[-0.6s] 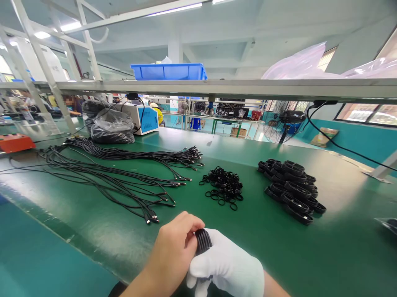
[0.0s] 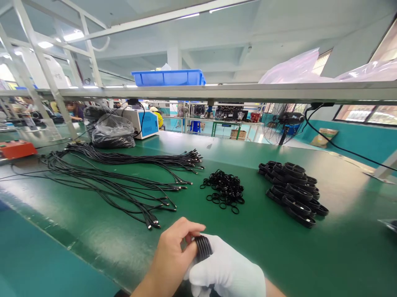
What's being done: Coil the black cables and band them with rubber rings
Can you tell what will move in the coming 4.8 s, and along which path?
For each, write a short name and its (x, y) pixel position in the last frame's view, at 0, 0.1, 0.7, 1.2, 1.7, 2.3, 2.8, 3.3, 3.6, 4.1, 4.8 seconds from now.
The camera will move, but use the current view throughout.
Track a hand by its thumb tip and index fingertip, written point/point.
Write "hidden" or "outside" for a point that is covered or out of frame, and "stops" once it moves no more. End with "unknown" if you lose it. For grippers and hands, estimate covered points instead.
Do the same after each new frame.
black cable: (203, 250) (203, 251) (214, 243) (221, 238) (217, 243) (220, 237) (229, 221) (222, 233) (217, 242) (213, 242) (218, 235)
black rubber ring: hidden hidden hidden hidden hidden hidden (208, 211) (213, 241) (205, 254) (211, 254) (208, 237)
left hand: (191, 240)/(206, 237) (190, 239)/(204, 238) (206, 238)/(219, 227) (212, 231)/(221, 228) (206, 236)/(217, 229) (204, 205)/(209, 206) (208, 208)/(204, 214) (210, 238)/(206, 241) (195, 253)/(201, 257) (203, 259)/(217, 232) (202, 235)/(207, 249)
right hand: (195, 282)/(191, 281) (194, 283)/(189, 280) (204, 270)/(193, 259) (214, 258)/(211, 254) (210, 266)/(207, 256) (213, 258)/(206, 243) (216, 228)/(217, 218) (215, 239)/(216, 232) (211, 247)/(211, 237) (204, 264)/(211, 217) (218, 260)/(211, 236)

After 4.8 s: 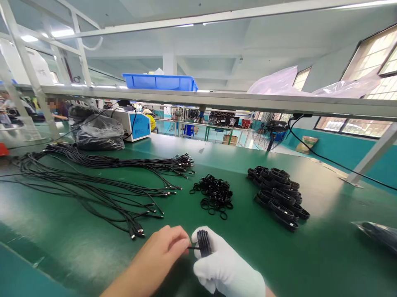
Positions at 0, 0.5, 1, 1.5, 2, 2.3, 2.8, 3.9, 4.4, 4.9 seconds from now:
black cable: (204, 245) (218, 249) (215, 247) (197, 246) (195, 242) (196, 245) (193, 253) (194, 247) (196, 246) (196, 254)
black rubber ring: (194, 247) (201, 253) (206, 245) hidden hidden hidden hidden hidden hidden hidden
left hand: (187, 246)/(192, 261) (193, 252)/(199, 261) (203, 238)/(199, 234) (199, 233)/(202, 224) (199, 243)/(191, 246) (197, 244)/(191, 249) (183, 244)/(196, 238) (190, 252)/(188, 262) (188, 251)/(186, 261) (188, 240)/(196, 230)
right hand: (202, 273)/(197, 246) (216, 290)/(206, 245) (212, 275)/(201, 240) (207, 234)/(186, 243) (189, 268)/(187, 239) (192, 265)/(188, 245) (187, 291)/(181, 245) (189, 272)/(186, 249) (195, 269)/(185, 249) (203, 249)/(178, 260)

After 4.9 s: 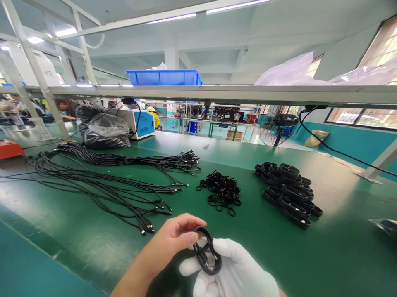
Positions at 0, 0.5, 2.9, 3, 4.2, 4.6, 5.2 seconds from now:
black cable: (207, 250) (202, 240) hidden hidden hidden hidden hidden
black cable: hidden hidden hidden hidden hidden (135, 206) (186, 230)
left hand: (198, 236)/(206, 226) (199, 227)/(200, 224) unknown
right hand: (214, 245)/(189, 255) (209, 234)/(193, 244) (268, 167)/(273, 164) (274, 164)/(278, 161) (187, 242)/(188, 233) (190, 238)/(190, 231) (198, 249)/(172, 274)

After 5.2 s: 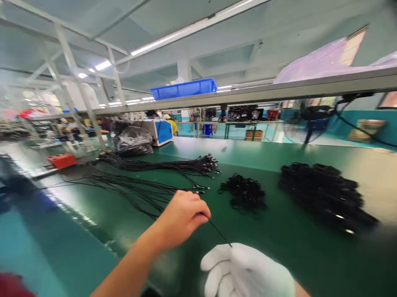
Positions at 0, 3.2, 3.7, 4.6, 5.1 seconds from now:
black cable: (214, 227) (251, 235) (250, 247) (240, 261) (238, 255)
left hand: (208, 221)/(212, 226) (227, 254)/(227, 263) (218, 233)/(221, 243) (216, 237)/(221, 249) (227, 259)/(223, 256)
right hand: (227, 245)/(205, 265) (250, 224)/(237, 219) (264, 237)/(246, 232) (248, 248)/(234, 241) (230, 242)/(222, 243)

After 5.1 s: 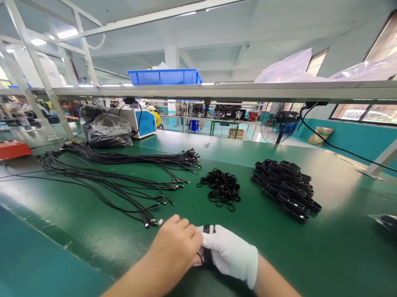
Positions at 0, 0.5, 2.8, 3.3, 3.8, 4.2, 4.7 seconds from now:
black cable: (208, 247) (206, 256) (212, 271) (204, 260) (203, 246) (204, 246) (199, 249)
left hand: (198, 252)/(194, 250) (194, 230)/(199, 233) (203, 259)/(221, 261) (198, 244)/(210, 256) (193, 238)/(208, 241) (201, 239)/(201, 230) (192, 241)/(201, 239)
right hand: (200, 236)/(194, 237) (197, 248)/(184, 259) unknown

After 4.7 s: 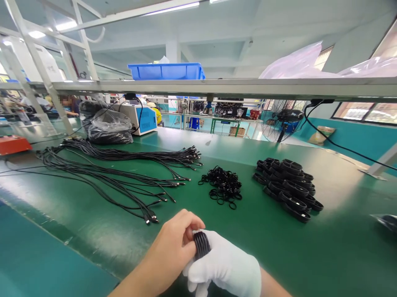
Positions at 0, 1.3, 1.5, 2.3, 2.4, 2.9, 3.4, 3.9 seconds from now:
black cable: (202, 247) (203, 243) (197, 251) (202, 244) (202, 244) (207, 246) (208, 236) (197, 250)
left hand: (195, 239)/(204, 236) (188, 242)/(194, 237) (190, 240)/(197, 240) (191, 241)/(203, 228) (192, 242)/(202, 226) (186, 222)/(192, 222) (193, 217)/(198, 221) (215, 187)/(213, 183)
right hand: (191, 281)/(189, 273) (192, 265)/(187, 253) (186, 284)/(188, 275) (192, 270)/(190, 269) (191, 269)/(189, 267) (200, 248)/(190, 244) (195, 256)/(191, 245) (186, 276)/(184, 260)

